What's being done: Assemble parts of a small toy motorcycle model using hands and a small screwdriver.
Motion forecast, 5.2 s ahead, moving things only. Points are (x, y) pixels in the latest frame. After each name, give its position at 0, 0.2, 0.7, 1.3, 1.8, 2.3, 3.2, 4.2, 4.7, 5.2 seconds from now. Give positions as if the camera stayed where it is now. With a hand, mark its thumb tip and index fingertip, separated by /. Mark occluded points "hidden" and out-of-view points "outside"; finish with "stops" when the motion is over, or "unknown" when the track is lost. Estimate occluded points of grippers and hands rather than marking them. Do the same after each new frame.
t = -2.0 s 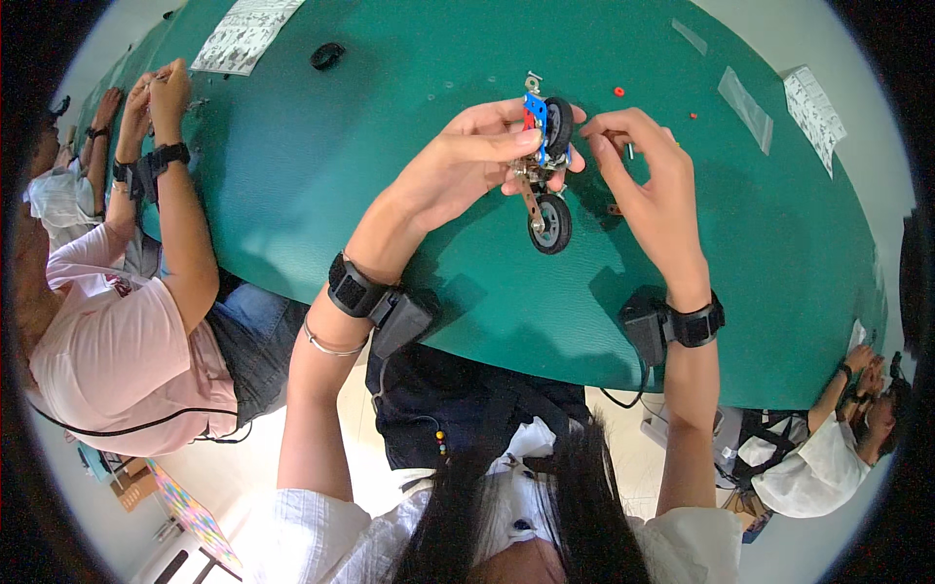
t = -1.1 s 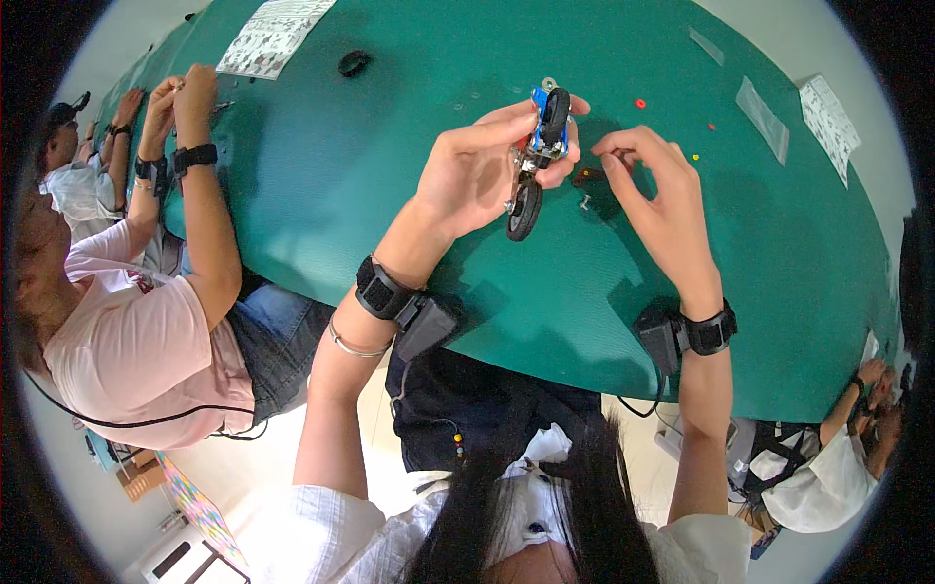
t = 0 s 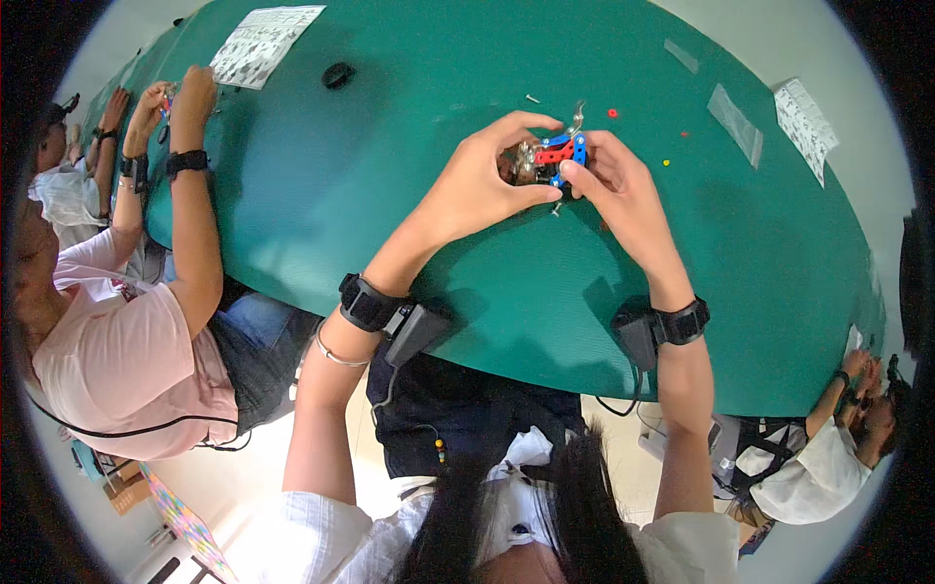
toy motorcycle model: (549, 158) (566, 130) (565, 132) (565, 136) (565, 133) (565, 140) (577, 143) stops
left hand: (556, 196)/(554, 139) (542, 170)/(537, 130) (516, 145)/(515, 129) (517, 148)/(518, 129) (516, 157)/(520, 126) (512, 151)/(521, 128) (465, 134)/(495, 109) unknown
right hand: (562, 165)/(565, 145) (587, 140)/(588, 124) (591, 143)/(597, 123) (594, 150)/(596, 129) (597, 150)/(600, 123) (600, 156)/(601, 131) (663, 148)/(659, 100) (664, 150)/(671, 112) (662, 147)/(667, 113) (648, 148)/(647, 120)

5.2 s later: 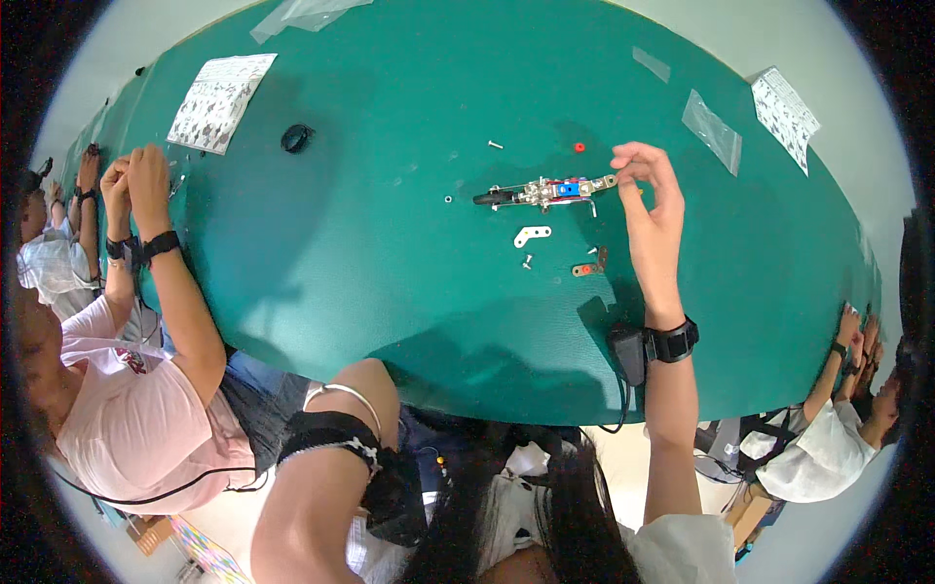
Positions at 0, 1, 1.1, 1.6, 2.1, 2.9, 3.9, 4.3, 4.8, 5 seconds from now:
toy motorcycle model: (544, 191) (540, 185) (544, 181) (507, 139) (516, 157) (527, 167) (530, 163) stops
small silver hex key screwdriver: (576, 201) (576, 201) (576, 201) (576, 201) (579, 203) (573, 187) (564, 191) (572, 179) (588, 176) (582, 182)
right hand: (621, 181)/(619, 152) (561, 198)/(564, 174) (563, 196)/(564, 172) (598, 212)/(602, 199) (588, 216)/(597, 205) (581, 198)/(579, 184) (570, 194)/(576, 190) (584, 184)/(589, 182) (591, 180)/(596, 175) (584, 184)/(591, 181)

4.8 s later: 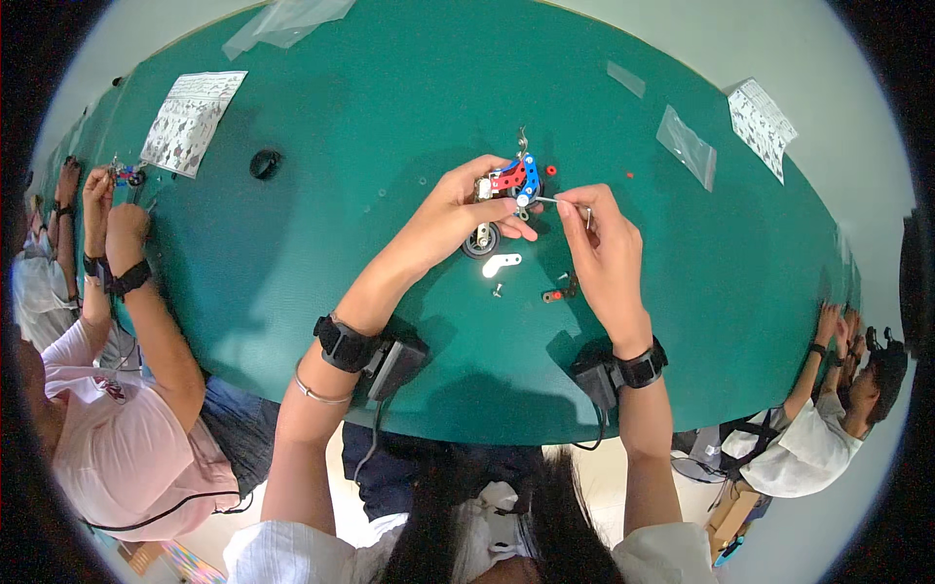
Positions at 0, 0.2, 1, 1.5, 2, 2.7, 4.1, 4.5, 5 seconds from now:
small silver hex key screwdriver: (560, 203) (554, 209) (566, 208) (558, 209) (561, 221) (559, 228) (547, 219) (547, 214) (525, 237)
left hand: (515, 202)/(527, 178) (516, 206)/(527, 182) (528, 213)/(536, 188) (526, 213)/(537, 196) (530, 215)/(540, 201) (529, 223)/(541, 204) (506, 207)/(526, 180) (515, 214)/(527, 172) (506, 216)/(522, 174)
right hand: (563, 206)/(568, 200) (556, 210)/(562, 206) (561, 210)/(569, 213) (557, 214)/(565, 211) (557, 225)/(565, 221) (553, 231)/(563, 224) (552, 222)/(550, 214) (554, 217)/(546, 206) (535, 243)/(512, 228)

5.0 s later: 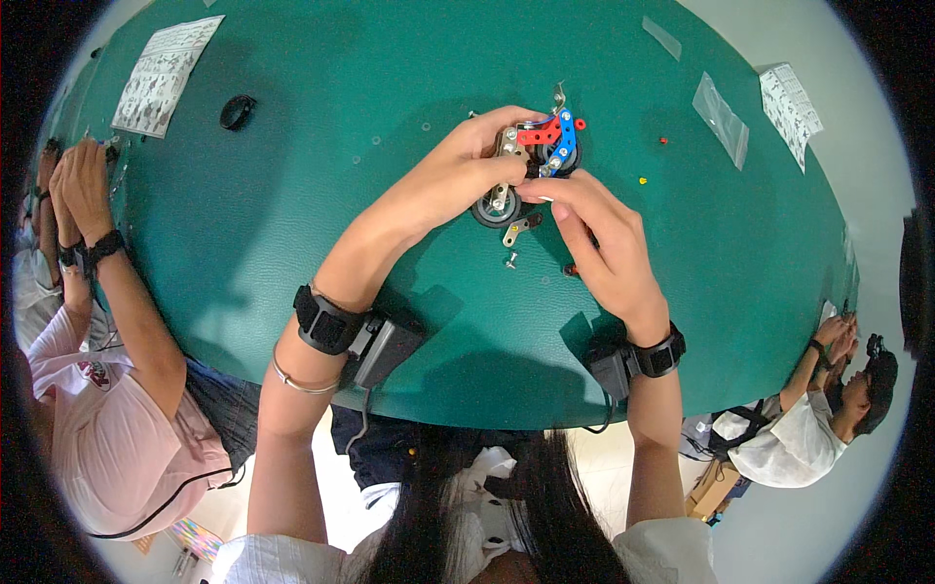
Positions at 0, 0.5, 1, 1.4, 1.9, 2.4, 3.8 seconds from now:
toy motorcycle model: (527, 152) (529, 156) (530, 167) (525, 145) (526, 151) (529, 147) (553, 119)
small silver hex key screwdriver: (549, 200) (555, 197) (558, 197) (575, 170) (588, 182) (591, 166) (588, 170)
left hand: (527, 172)/(546, 125) (528, 179)/(549, 127) (527, 179)/(557, 144) (526, 151)/(544, 115) (523, 152)/(549, 126) (530, 153)/(556, 116) (559, 156)/(550, 129)
right hand: (560, 207)/(534, 188) (564, 206)/(545, 164) (572, 208)/(544, 175) (583, 182)/(576, 151) (581, 183)/(582, 171) (594, 170)/(592, 165) (586, 179)/(595, 175)

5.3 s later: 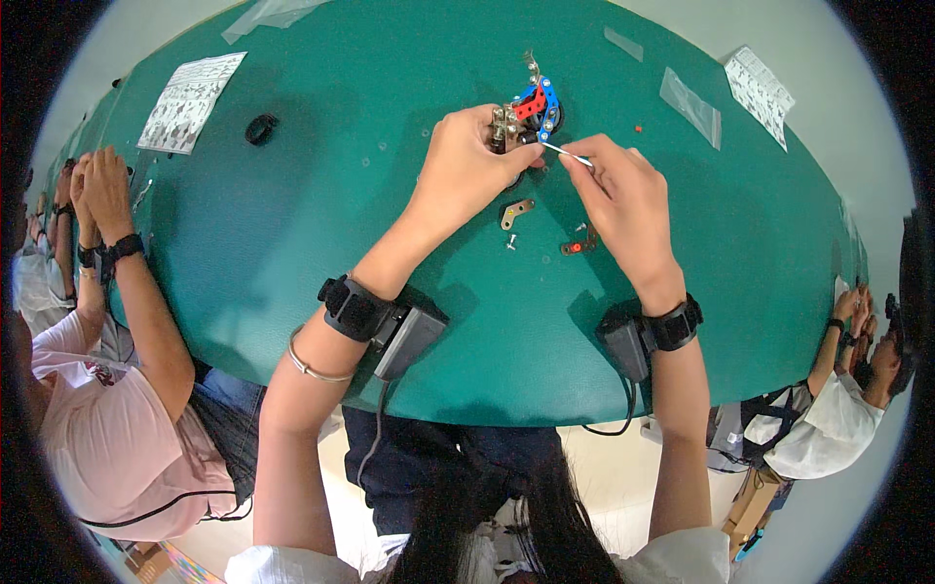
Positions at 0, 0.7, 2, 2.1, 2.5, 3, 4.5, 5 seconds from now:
toy motorcycle model: (523, 117) (528, 117) (533, 117) (529, 119) (532, 117) (532, 120) (547, 167) (535, 156)
small silver hex key screwdriver: (568, 155) (577, 150) (577, 151) (576, 148) (580, 140) (566, 142) (571, 121) (549, 104)
left hand: (537, 148)/(531, 138) (530, 153)/(518, 143) (534, 147)/(507, 147) (533, 148)/(507, 148) (535, 146)/(511, 146) (541, 146)/(542, 146) (548, 142)/(569, 190) (532, 132)/(559, 172)
right hand: (570, 162)/(575, 159) (576, 159)/(581, 153) (569, 147)/(569, 152) (567, 146)/(569, 149) (573, 142)/(576, 138) (572, 150)/(577, 142) (605, 134)/(591, 140) (569, 158)/(582, 125)

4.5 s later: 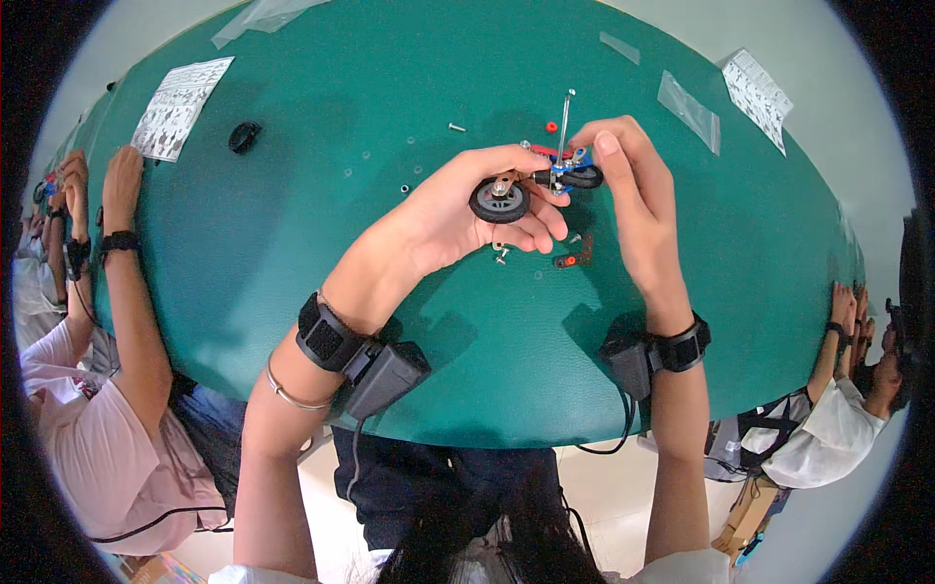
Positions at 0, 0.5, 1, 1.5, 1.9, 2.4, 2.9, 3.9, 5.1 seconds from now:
toy motorcycle model: (538, 175) (525, 163) (522, 165) (519, 153) (520, 151) (520, 155) (528, 168) (514, 147) (530, 175)
small silver hex key screwdriver: (564, 126) (540, 108) (539, 120) (555, 150) (571, 161) (573, 169) (563, 178) (568, 165) (573, 162)
left hand: (539, 149)/(561, 199) (521, 138)/(551, 180) (523, 140)/(541, 190) (533, 147)/(533, 163) (537, 172)/(529, 174) (535, 179)/(526, 174) (547, 195)/(517, 190) (531, 173)/(510, 161) (529, 190)/(524, 160)
right hand: (600, 139)/(586, 145) (562, 165)/(576, 130) (562, 177)/(591, 128) (554, 173)/(582, 118) (571, 171)/(567, 156) (572, 174)/(570, 162) (573, 178)/(568, 166) (571, 167)/(569, 164) (568, 164)/(573, 158)

